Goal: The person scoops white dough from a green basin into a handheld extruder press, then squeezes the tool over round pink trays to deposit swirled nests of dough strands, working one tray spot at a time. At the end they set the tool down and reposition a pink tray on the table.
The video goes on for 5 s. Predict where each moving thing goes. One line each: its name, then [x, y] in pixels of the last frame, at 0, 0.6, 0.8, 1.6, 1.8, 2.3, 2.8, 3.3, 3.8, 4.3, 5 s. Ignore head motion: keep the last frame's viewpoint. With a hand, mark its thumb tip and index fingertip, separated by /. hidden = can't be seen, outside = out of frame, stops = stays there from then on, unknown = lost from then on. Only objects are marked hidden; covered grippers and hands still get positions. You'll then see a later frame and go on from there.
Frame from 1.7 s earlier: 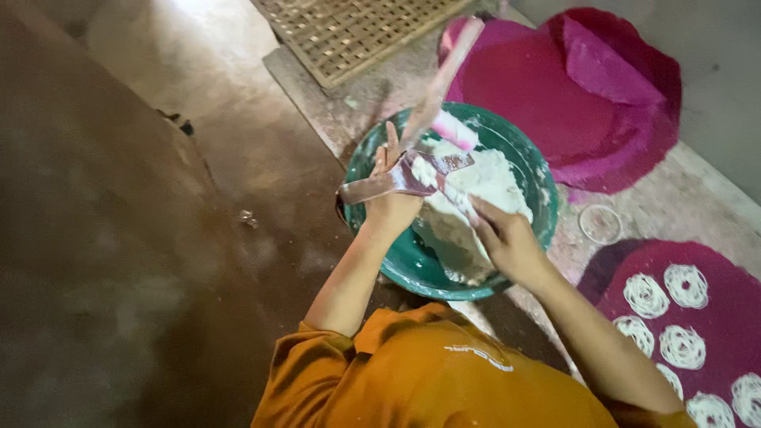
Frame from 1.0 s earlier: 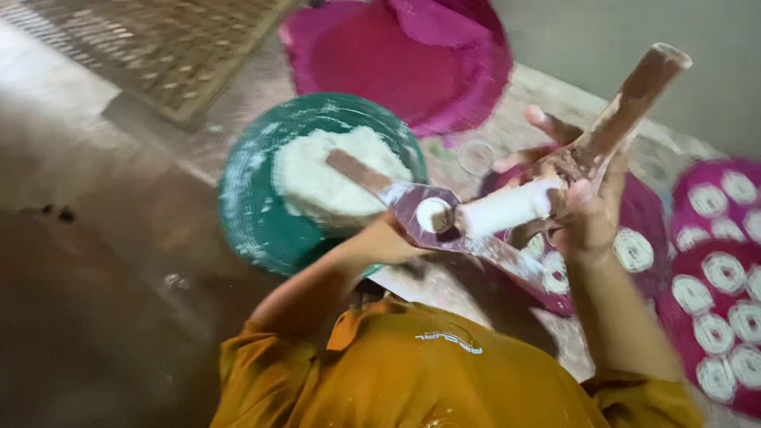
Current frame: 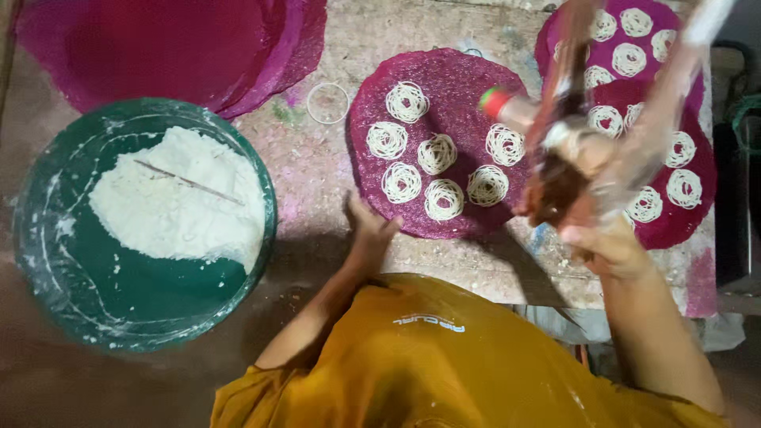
wooden dough extruder press: [583, 149] [597, 158] [538, 158] [498, 137] [509, 132] [509, 124] [506, 131] [526, 165] [534, 133] [546, 130] [563, 115]
left hand: [395, 213]/[362, 185] [364, 120]/[359, 84] [417, 65]/[391, 32] [430, 63]/[437, 65] [442, 54]/[450, 58] [441, 42]/[452, 47] [456, 139]/[464, 121] [445, 61]/[503, 57] [474, 47]/[482, 66] [481, 45]/[490, 64] [490, 101]/[498, 105]
right hand: [561, 236]/[540, 173] [590, 234]/[559, 189] [578, 204]/[525, 195] [533, 170]/[529, 215] [543, 166]/[546, 205] [539, 161]/[549, 199] [533, 166]/[535, 187] [571, 190]/[539, 225] [565, 161]/[567, 205] [573, 155]/[577, 197] [585, 151]/[581, 169]

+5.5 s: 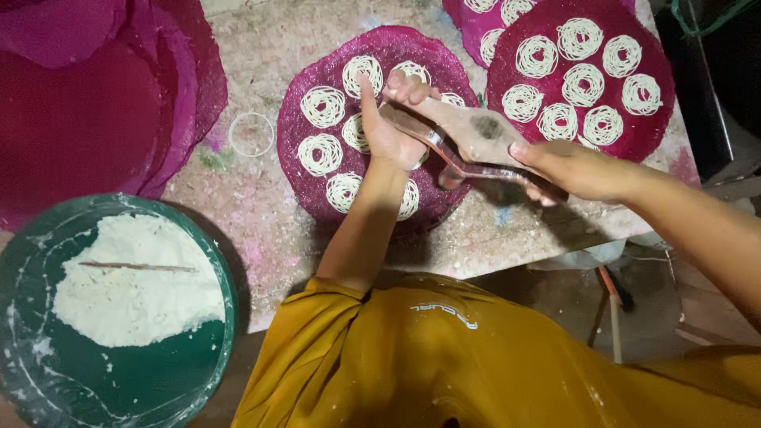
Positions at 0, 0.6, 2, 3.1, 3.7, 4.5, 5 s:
wooden dough extruder press: [473, 136] [463, 128] [555, 168] [281, 187] [478, 206] [577, 180] [279, 318]
round pink mesh sheet: [69, 119] [69, 119] [69, 119] [58, 134] outside [376, 130] [349, 105]
left hand: [355, 72]/[391, 90] [354, 67]/[383, 94] [182, 149]/[166, 116] [137, 170]/[112, 137] [201, 94]/[200, 26] [417, 199]/[436, 180] [295, 331]/[277, 259]
right hand: [515, 146]/[519, 188] [499, 148]/[517, 164] [562, 221]/[539, 208] [306, 245]/[300, 223] [477, 269]/[457, 246] [569, 253]/[542, 222] [348, 316]/[340, 268]

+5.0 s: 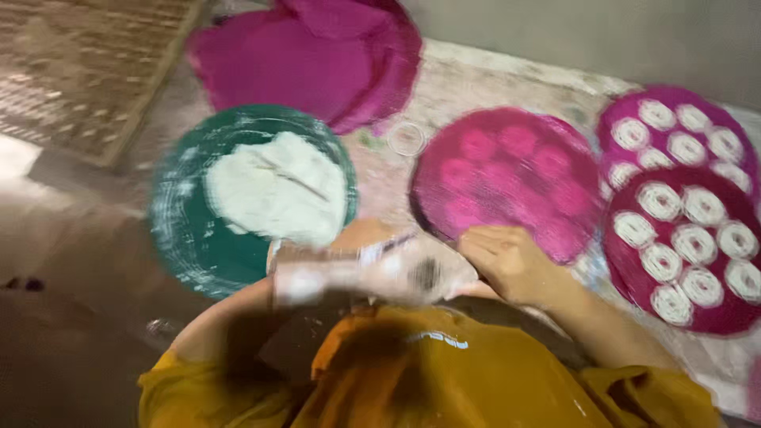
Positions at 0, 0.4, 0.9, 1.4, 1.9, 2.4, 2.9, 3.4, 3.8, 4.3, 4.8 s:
wooden dough extruder press: [398, 267] [287, 293] [231, 208] [190, 212] [181, 235] [178, 237] [172, 228] [219, 213] [171, 192] [146, 186] [209, 213]
flat dough spatula: [293, 180] [293, 180] [293, 180] [293, 180] [268, 151] [296, 225] [311, 215] [197, 208] [182, 185] [176, 197] [173, 211]
left hand: [397, 287]/[424, 225] [270, 309]/[285, 255] [230, 245]/[249, 227] [219, 242]/[221, 232] [210, 238]/[179, 228] [204, 238]/[178, 230] [202, 226]/[161, 214] [246, 219]/[239, 200] [193, 200]/[154, 179] [169, 188]/[107, 165] [234, 219]/[210, 182]
right hand: [454, 295]/[467, 257] [329, 273]/[336, 257] [257, 136]/[232, 136] [275, 192]/[263, 187] [309, 165]/[300, 150] [316, 209]/[306, 214] [336, 190]/[326, 193] [238, 208]/[233, 200] [218, 189]/[186, 172] [226, 204]/[203, 187] [216, 212]/[215, 207]

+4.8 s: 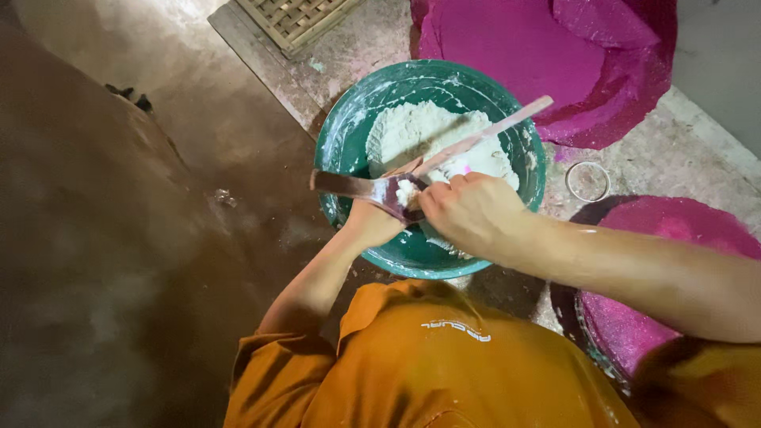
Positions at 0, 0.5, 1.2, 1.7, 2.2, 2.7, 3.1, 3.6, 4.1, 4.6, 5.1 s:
wooden dough extruder press: [404, 188] [402, 181] [319, 92] [563, 279] [639, 348] [650, 381] [633, 336] [635, 328] [644, 319] [659, 313] [669, 291]
flat dough spatula: [416, 196] [412, 195] [419, 162] [378, 188] stops
left hand: [424, 206]/[424, 159] [414, 194]/[415, 150] [341, 129]/[338, 118] [500, 288]/[523, 246] [600, 370]/[646, 341] [606, 280]/[663, 260] [580, 215]/[602, 220] [587, 203]/[609, 217] [608, 208]/[637, 226] [549, 296]/[567, 257] [592, 155]/[637, 175]
right hand: [444, 212]/[444, 205] [442, 207]/[441, 197] [451, 191]/[438, 166] [643, 305]/outside outside/[750, 387] outside/[632, 425] [665, 402]/outside [658, 382]/[620, 412] [684, 378]/[643, 381] [696, 381]/[647, 370] [713, 343]/[662, 369]

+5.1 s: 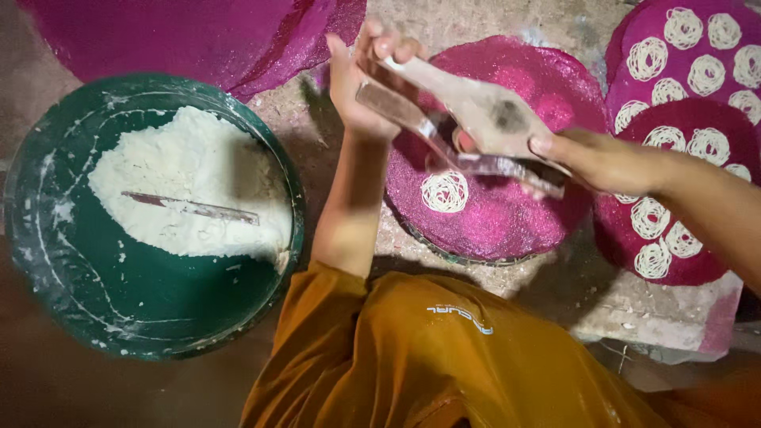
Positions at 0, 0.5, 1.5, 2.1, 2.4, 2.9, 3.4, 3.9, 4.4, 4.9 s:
wooden dough extruder press: [482, 125] [465, 95] [470, 73] [503, 65] [485, 66] [492, 58] [497, 33] [529, 60] [522, 53] [525, 49]
left hand: [321, 36]/[372, 31] [331, 18]/[360, 29] [393, 85]/[404, 71] outside outside outside outside/[452, 27] outside outside outside
right hand: [543, 143]/[531, 184] [509, 114]/[524, 145] [510, 104]/[514, 125] [550, 81]/[547, 130] [527, 83]/[535, 129] [534, 70]/[544, 113] [538, 56]/[539, 85] [575, 81]/[559, 129] [562, 74]/[561, 104] [559, 65]/[563, 105]

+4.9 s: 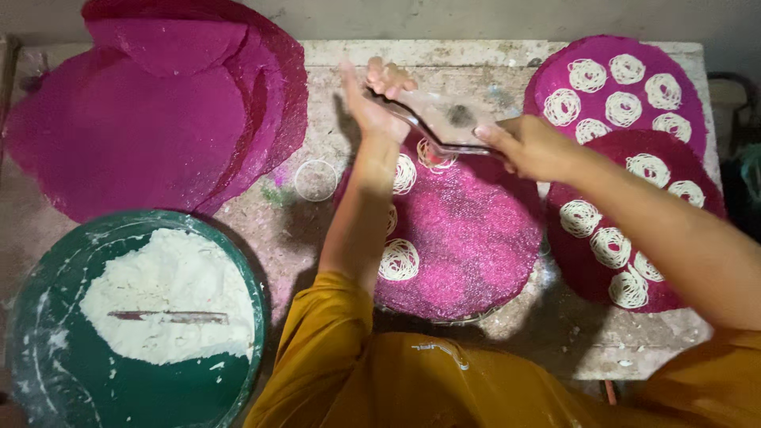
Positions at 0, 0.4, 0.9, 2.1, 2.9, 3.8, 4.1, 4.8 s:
wooden dough extruder press: [447, 121] [457, 100] [485, 85] [500, 141] [542, 129] [366, 421] outside [148, 334]
left hand: [343, 62]/[371, 84] [372, 61]/[408, 64] [406, 94]/[416, 92] [409, 78]/[434, 95] [483, 134]/[483, 135] outside/[392, 404] outside [201, 347]/[201, 336]
right hand: [478, 130]/[498, 159] [492, 116]/[512, 135] [520, 109]/[529, 128] [538, 151]/[545, 180] [579, 155]/[572, 181] [441, 413]/[432, 332] outside [152, 281]/[93, 277]

